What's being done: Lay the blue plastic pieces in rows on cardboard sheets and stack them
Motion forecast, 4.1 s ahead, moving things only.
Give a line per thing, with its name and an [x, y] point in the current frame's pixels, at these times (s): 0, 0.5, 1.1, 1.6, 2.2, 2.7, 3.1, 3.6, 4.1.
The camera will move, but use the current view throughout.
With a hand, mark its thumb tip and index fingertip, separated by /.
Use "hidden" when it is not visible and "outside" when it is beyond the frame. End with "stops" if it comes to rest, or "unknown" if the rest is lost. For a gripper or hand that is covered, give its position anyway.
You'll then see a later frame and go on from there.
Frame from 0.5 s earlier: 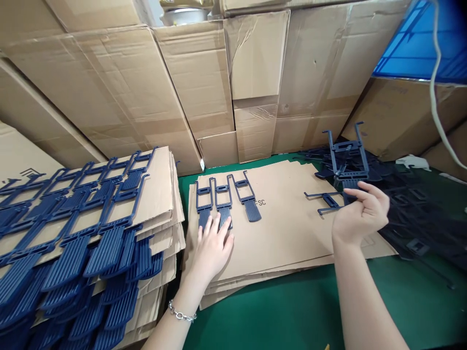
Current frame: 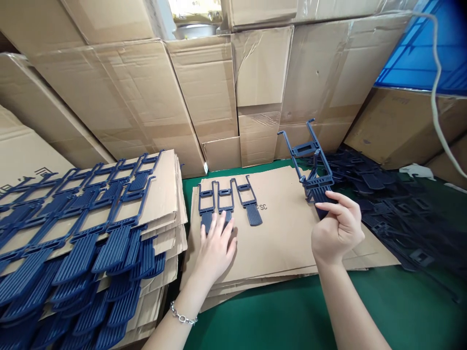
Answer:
blue plastic piece with ribbed paddle: [312, 169] [289, 177] [276, 185] [277, 186] [280, 179] [272, 191] [266, 208] [270, 227] [267, 241]
blue plastic piece with ribbed paddle: [312, 186] [280, 188] [266, 199] [266, 193] [265, 194] [263, 196] [260, 193] [274, 209] [324, 196]
left hand: [233, 238]/[234, 219] [294, 199]/[280, 178] [279, 208]/[267, 195] [271, 203]/[253, 186] [272, 211]/[258, 188] [275, 208]/[259, 183] [271, 214]/[254, 199] [284, 216]/[283, 207] [270, 218]/[272, 225]
right hand: [334, 213]/[315, 207] [332, 212]/[327, 224] [316, 206]/[317, 213] [318, 206]/[317, 210] [319, 204]/[318, 209] [306, 206]/[308, 206] [299, 207]/[297, 204] [287, 218]/[273, 222] [353, 192]/[330, 198]

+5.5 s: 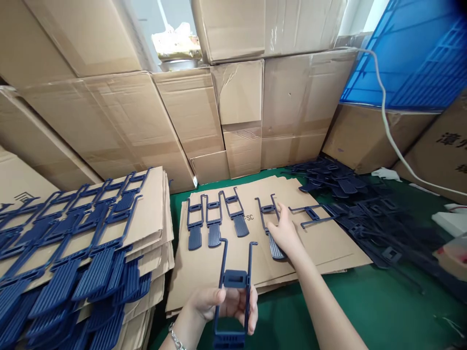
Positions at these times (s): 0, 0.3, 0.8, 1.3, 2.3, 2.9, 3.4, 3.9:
blue plastic piece with ribbed paddle: [233, 303] [229, 303] [219, 285] [226, 271] [227, 270] [226, 256] [270, 203] [266, 200]
blue plastic piece with ribbed paddle: [271, 223] [270, 222] [266, 213] [260, 207] [251, 206] stops
left hand: [221, 294]/[252, 310] [213, 295]/[248, 310] [199, 274]/[234, 278] [211, 248]/[234, 249] [212, 245]/[236, 248] [219, 259]/[218, 230] [256, 293]/[263, 269] [260, 291]/[272, 274]
right hand: [270, 221]/[276, 202] [267, 231]/[266, 228] [269, 234]/[265, 219] [262, 233]/[259, 220] [264, 233]/[256, 218] [253, 277]/[237, 247] [273, 218]/[279, 209] [270, 209]/[273, 206]

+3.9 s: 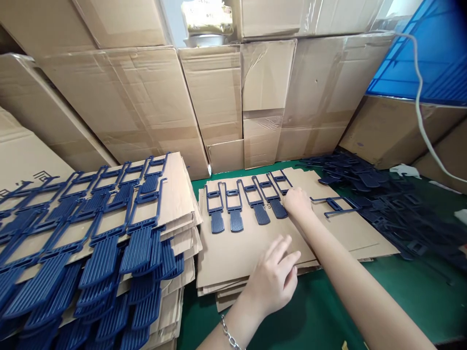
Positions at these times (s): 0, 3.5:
blue plastic piece with ribbed paddle: [343, 205] [314, 184]
left hand: [294, 271]/[305, 256] [287, 266]/[289, 249]
right hand: [290, 197]/[292, 195] [310, 193]/[326, 189]

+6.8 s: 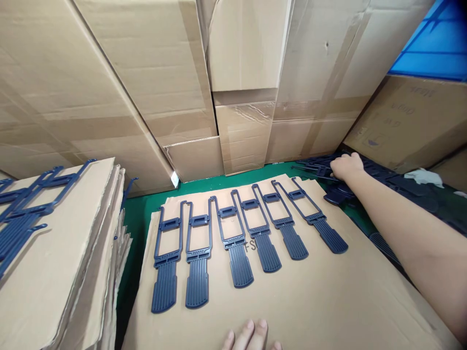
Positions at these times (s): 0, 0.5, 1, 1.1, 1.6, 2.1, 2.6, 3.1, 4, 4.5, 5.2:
blue plastic piece with ribbed paddle: hidden [324, 165] [348, 133] [357, 121] [382, 168] hidden outside outside outside outside outside
blue plastic piece with ribbed paddle: hidden [324, 165] [348, 133] [358, 121] [390, 104] hidden [356, 317] [348, 283] [330, 274] [334, 283] [329, 289]
blue plastic piece with ribbed paddle: hidden [324, 165] [348, 133] [358, 121] [388, 132] hidden [351, 285] [351, 262] [331, 253] [334, 260] [329, 262]
blue plastic piece with ribbed paddle: hidden [324, 165] [348, 133] [358, 121] [388, 132] hidden [351, 295] [349, 272] [330, 263] [333, 271] [328, 273]
right hand: [331, 174]/[332, 170] [334, 167]/[329, 160] [359, 138]/[357, 135] [370, 124]/[369, 121] [394, 124]/[389, 124] unknown

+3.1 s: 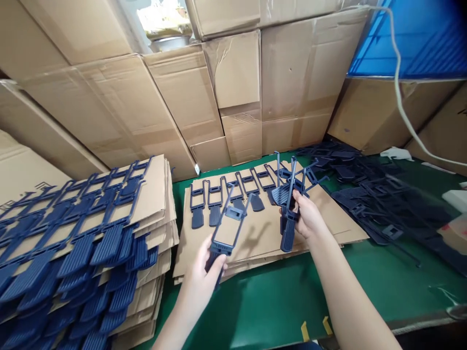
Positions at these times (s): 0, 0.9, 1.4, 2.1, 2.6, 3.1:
blue plastic piece with ribbed paddle: [228, 231] [193, 248] [193, 246] [192, 245] stops
blue plastic piece with ribbed paddle: [290, 202] [287, 204] [285, 205] [282, 207] [279, 211] [268, 228]
blue plastic piece with ribbed paddle: [292, 192] [287, 193] [285, 194] [282, 194] [278, 197] [259, 211]
blue plastic piece with ribbed paddle: [291, 196] [286, 198] [285, 199] [281, 200] [279, 203] [262, 218]
left hand: [224, 254]/[217, 239] [197, 269]/[184, 252] [196, 274]/[186, 251] [194, 273]/[194, 254] [195, 268]/[189, 249] [221, 278]/[223, 286]
right hand: [292, 189]/[292, 194] [289, 195]/[287, 195] [286, 194]/[286, 195] [281, 196]/[281, 197] [278, 199]/[277, 200] [259, 211]/[258, 214]

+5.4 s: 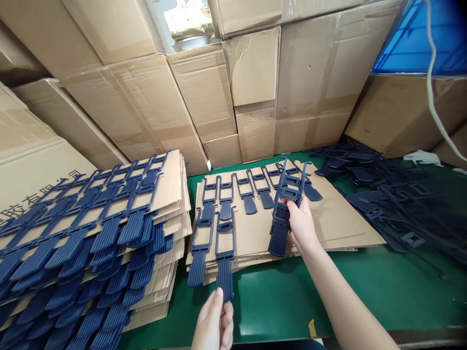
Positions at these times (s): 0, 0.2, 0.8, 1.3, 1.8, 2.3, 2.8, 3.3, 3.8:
blue plastic piece with ribbed paddle: [285, 202] [285, 201] [284, 203] [284, 203] [282, 205] [279, 204] [270, 208] [265, 197] [260, 221]
blue plastic piece with ribbed paddle: [283, 212] [283, 211] [281, 213] [282, 213] [281, 214] [278, 215] [271, 225] [249, 209] [200, 207]
left hand: [225, 286]/[230, 315] [222, 283]/[229, 310] [221, 287]/[232, 328] [233, 239]/[220, 219] unknown
right hand: [287, 198]/[289, 196] [286, 198]/[289, 195] [285, 198]/[288, 197] [285, 199]/[288, 197] [283, 200]/[285, 199] [280, 201]/[281, 199] [270, 205]/[270, 206] [274, 202]/[270, 206] [273, 218]/[264, 205]

